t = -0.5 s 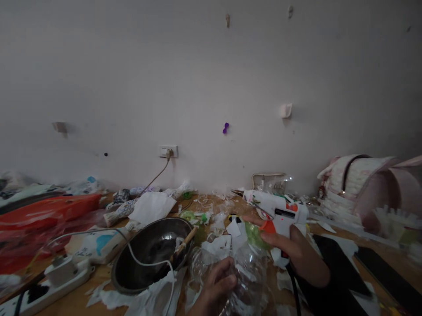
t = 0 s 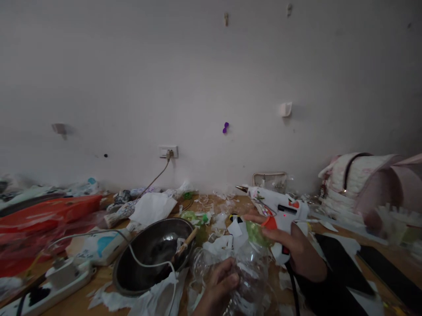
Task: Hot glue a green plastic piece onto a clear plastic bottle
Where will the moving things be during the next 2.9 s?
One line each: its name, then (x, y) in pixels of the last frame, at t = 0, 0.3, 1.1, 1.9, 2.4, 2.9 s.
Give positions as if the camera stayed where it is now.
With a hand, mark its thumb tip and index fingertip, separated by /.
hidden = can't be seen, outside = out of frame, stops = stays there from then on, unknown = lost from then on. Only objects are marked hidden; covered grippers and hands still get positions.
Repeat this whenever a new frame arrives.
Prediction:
clear plastic bottle with green top piece: (247, 277) (244, 267) (235, 269) (239, 266) (238, 268) hidden
white and orange hot glue gun: (285, 206) (288, 204) (286, 253) (284, 254) (285, 256) (270, 252)
left hand: (238, 277)/(249, 270) (232, 267)/(245, 266) (223, 249)/(240, 250) (230, 268)/(236, 258) (228, 263)/(237, 257) unknown

